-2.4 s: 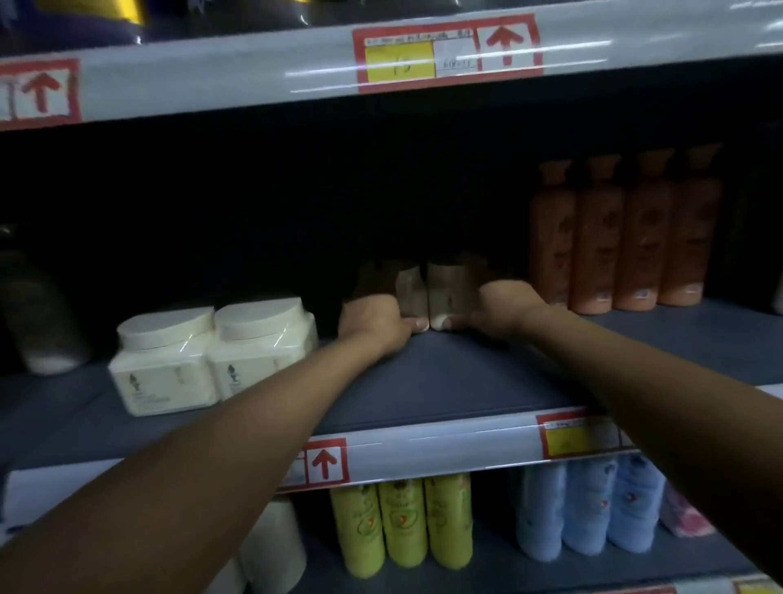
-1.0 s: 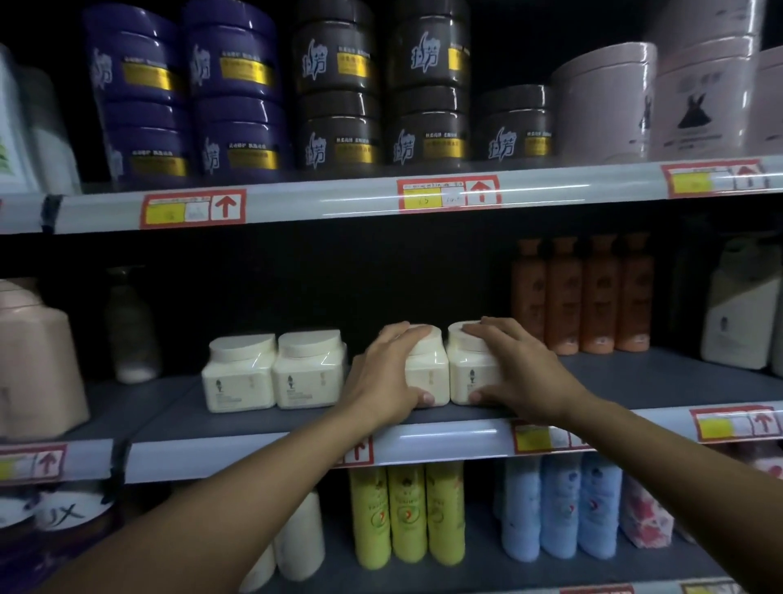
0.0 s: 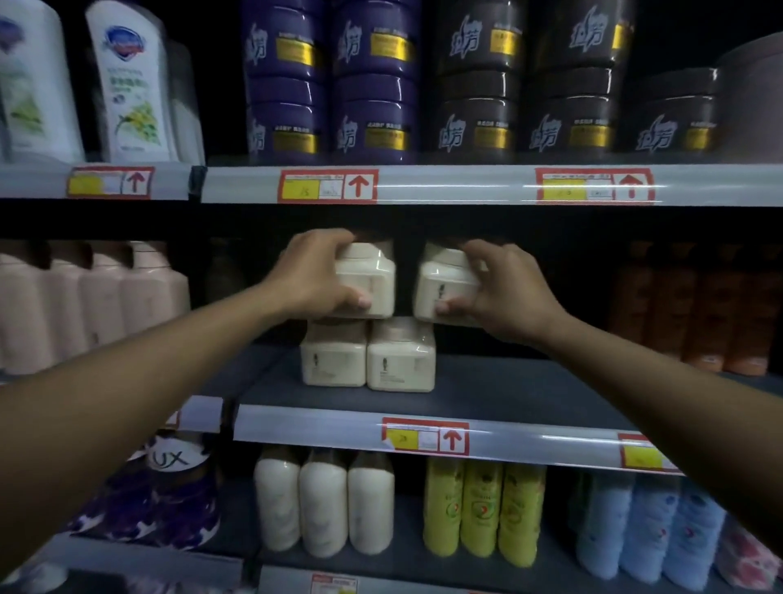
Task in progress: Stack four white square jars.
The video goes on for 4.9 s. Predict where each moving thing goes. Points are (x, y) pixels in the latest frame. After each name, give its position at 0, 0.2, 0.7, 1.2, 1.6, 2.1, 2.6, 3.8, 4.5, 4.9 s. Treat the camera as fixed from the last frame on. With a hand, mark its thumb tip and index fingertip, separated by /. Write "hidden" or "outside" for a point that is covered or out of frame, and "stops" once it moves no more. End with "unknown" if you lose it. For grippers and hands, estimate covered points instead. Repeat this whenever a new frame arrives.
white square jar: (362, 280) (337, 289) (334, 293) (334, 293) (346, 295) (353, 296) (353, 295) (354, 296) (364, 296) (364, 296)
white square jar: (448, 285) (403, 292) (401, 292) (406, 293) (423, 296) stops
white square jar: (334, 354) (334, 354) (334, 354) (335, 357) (348, 362) (354, 365) stops
white square jar: (401, 356) (401, 356) (401, 356) (400, 359) (417, 366) (425, 369) (425, 368) (426, 368) (419, 365) (419, 365)
left hand: (370, 306)/(361, 258) (341, 312)/(331, 275) (343, 315)/(303, 281) (352, 358)/(327, 315) (365, 362)/(340, 319) (355, 316)/(348, 296) (355, 320)/(347, 304) (360, 324)/(342, 298) (514, 372)/(516, 365) (590, 367)/(585, 354)
right hand: (435, 312)/(456, 272) (389, 318)/(407, 284) (381, 320)/(421, 291) (385, 353)/(412, 320) (406, 360)/(419, 322) (425, 324)/(439, 301) (425, 327)/(439, 303) (424, 330)/(443, 307) (567, 365)/(566, 370) (598, 366)/(607, 370)

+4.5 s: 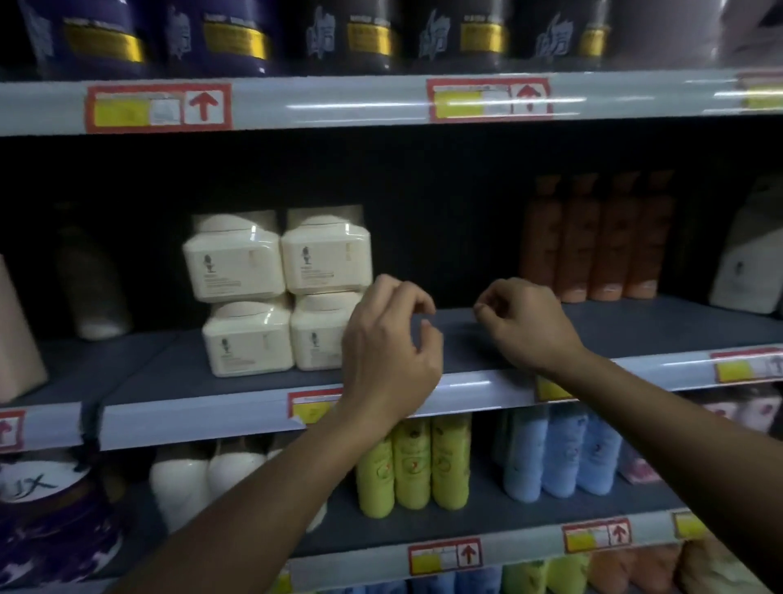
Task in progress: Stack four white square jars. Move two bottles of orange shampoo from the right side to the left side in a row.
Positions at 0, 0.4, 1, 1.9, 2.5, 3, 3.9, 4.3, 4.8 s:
left hand: (423, 322)/(424, 314) (503, 307)/(498, 295) (499, 318)/(487, 301) (506, 317)/(490, 310) (503, 314)/(488, 305) (514, 311)/(489, 312) (501, 313)/(490, 312) (509, 312)/(498, 304) (551, 267)/(516, 274)
right hand: (480, 308)/(480, 313) (511, 306)/(520, 308) (512, 307)/(511, 300) (521, 317)/(526, 311) (511, 310)/(508, 297) (512, 315)/(512, 308) (514, 310)/(514, 306) (549, 283)/(538, 272) (602, 238)/(601, 236)

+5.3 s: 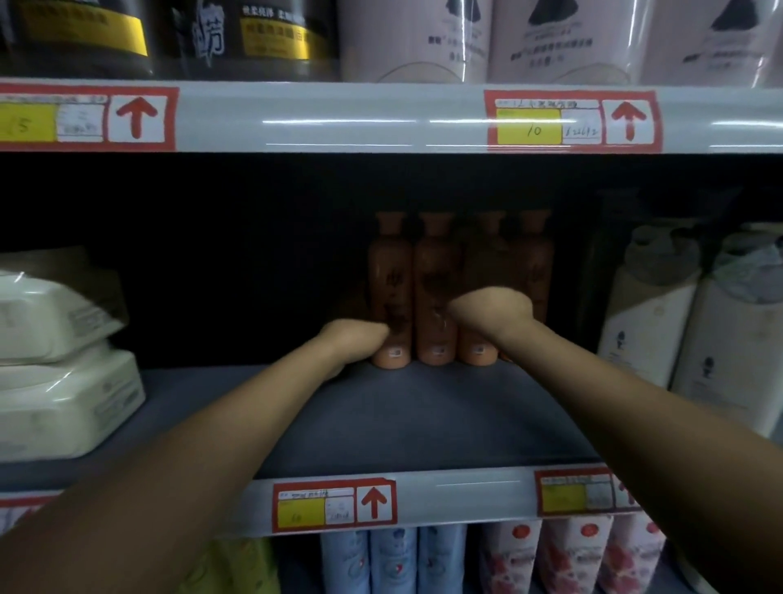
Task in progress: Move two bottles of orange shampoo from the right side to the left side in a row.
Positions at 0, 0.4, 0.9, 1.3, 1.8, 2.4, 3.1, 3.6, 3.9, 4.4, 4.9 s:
orange shampoo bottle: (390, 291) (366, 304) (330, 324) (332, 323) (311, 316) (298, 308) stops
orange shampoo bottle: (436, 290) (421, 300) (390, 322) (392, 321) (366, 315) (350, 305) stops
left hand: (396, 330)/(395, 321) (388, 344)/(375, 336) (347, 370)/(325, 326) (351, 403)/(321, 355) (329, 389)/(301, 347) (314, 379)/(285, 352) (316, 381)/(282, 344) (288, 371)/(270, 348) (422, 391)/(427, 376) (506, 334)/(481, 348) (493, 335)/(468, 334)
right hand: (445, 290)/(455, 286) (409, 300)/(454, 311) (368, 303)/(422, 299) (376, 395)/(403, 349) (347, 389)/(379, 347) (330, 379)/(369, 346) (336, 381)/(366, 344) (417, 370)/(435, 337) (490, 363)/(513, 347) (504, 340)/(525, 332) (514, 339)/(533, 336)

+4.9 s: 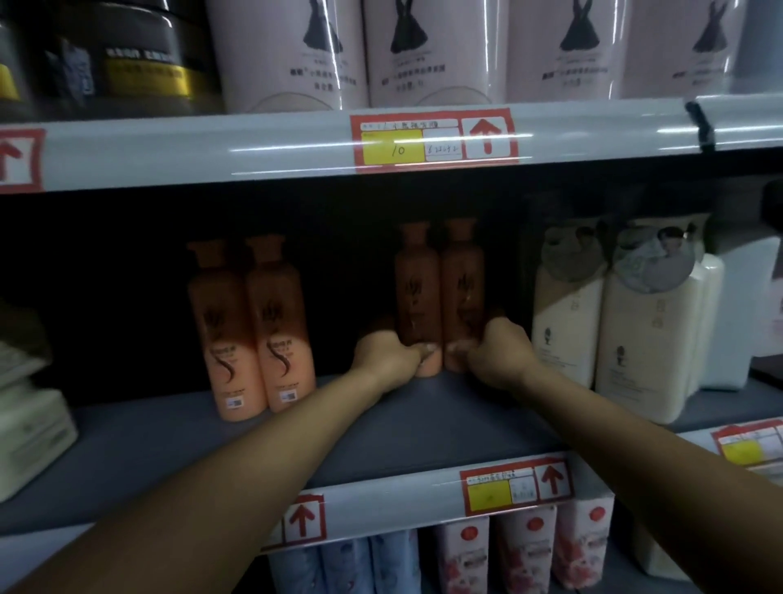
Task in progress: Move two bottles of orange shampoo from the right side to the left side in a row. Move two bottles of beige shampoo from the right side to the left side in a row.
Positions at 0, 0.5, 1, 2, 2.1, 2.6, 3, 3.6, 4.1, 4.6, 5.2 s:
orange shampoo bottle: (418, 300) (389, 331) (280, 358) (210, 359) (210, 358) (208, 354) (208, 352) (207, 353) (201, 359) stops
orange shampoo bottle: (462, 295) (443, 326) (336, 354) (263, 355) (262, 355) (264, 349) stops
left hand: (432, 341)/(412, 342) (406, 385)/(374, 356) (294, 429)/(274, 389) (227, 432)/(187, 387) (228, 431)/(186, 386) (230, 428)/(183, 385) (229, 426)/(186, 378) (227, 424)/(182, 375) (208, 425)/(168, 390) (463, 455)/(458, 426) (568, 368)/(518, 314)
right hand: (453, 343)/(474, 339) (427, 391)/(458, 351) (319, 439)/(355, 380) (243, 443)/(294, 372) (243, 442)/(291, 373) (246, 435)/(289, 366) (247, 434)/(293, 375) (249, 429)/(296, 370) (298, 404)/(335, 360) (483, 401)/(511, 366) (643, 383)/(722, 352)

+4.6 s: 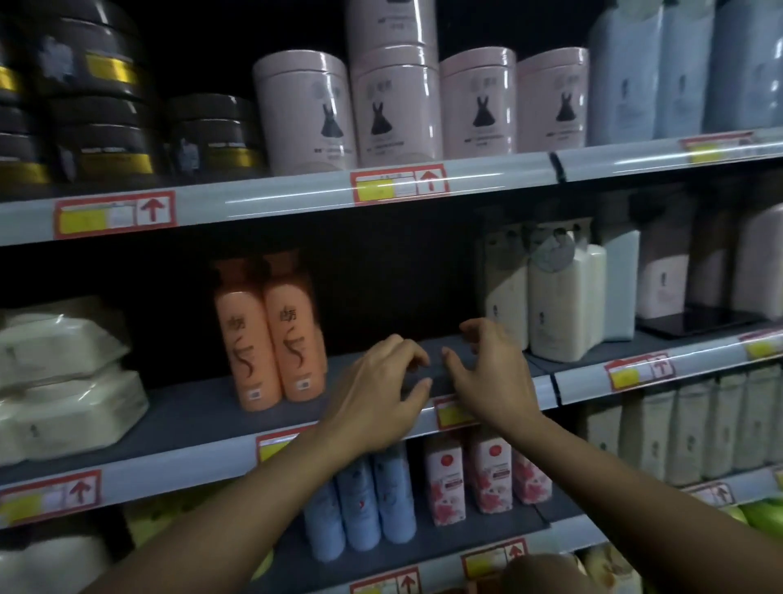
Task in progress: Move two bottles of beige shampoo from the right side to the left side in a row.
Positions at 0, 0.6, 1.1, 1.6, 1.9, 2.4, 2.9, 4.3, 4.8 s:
beige pump bottle: (505, 289) (506, 288) (497, 291) (441, 308) (422, 311) (413, 307) (402, 300) stops
beige pump bottle: (559, 291) (559, 291) (551, 293) (496, 305) (478, 306) (465, 301) (449, 294) stops
left hand: (429, 380)/(426, 362) (510, 333)/(475, 298) (508, 338)/(483, 304) (454, 354)/(422, 317) (438, 354)/(400, 322) (427, 349)/(390, 331) (417, 340)/(384, 333) (425, 346)/(427, 330) (524, 342)/(509, 309)
right hand: (443, 349)/(463, 326) (556, 335)/(605, 309) (546, 334)/(581, 314) (497, 342)/(509, 318) (471, 352)/(491, 314) (455, 346)/(482, 317) (439, 338)/(470, 315) (520, 322)/(523, 305) (571, 333)/(611, 304)

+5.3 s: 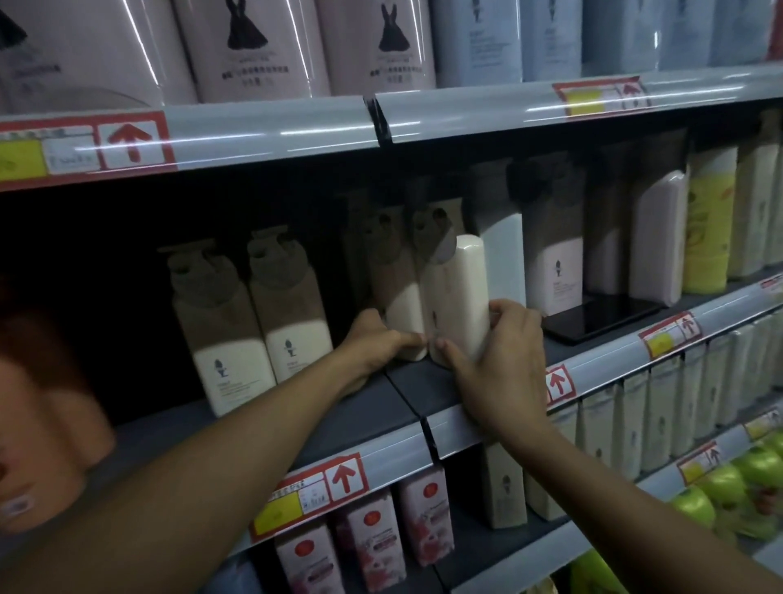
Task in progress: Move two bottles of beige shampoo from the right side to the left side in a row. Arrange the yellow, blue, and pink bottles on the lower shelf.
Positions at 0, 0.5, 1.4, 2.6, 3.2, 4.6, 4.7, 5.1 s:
beige pump bottle: (396, 285) (394, 292) (252, 350) (201, 353) (198, 349) (185, 360) stops
beige pump bottle: (454, 287) (459, 289) (345, 326) (293, 329) (285, 327) (271, 336) stops
left hand: (436, 340)/(404, 325) (435, 354)/(392, 321) (317, 412)/(232, 358) (251, 401)/(181, 378) (243, 393)/(177, 367) outside outside outside
right hand: (442, 342)/(490, 308) (449, 349)/(493, 310) (341, 393)/(371, 338) (280, 397)/(332, 333) (273, 393)/(329, 333) outside outside outside

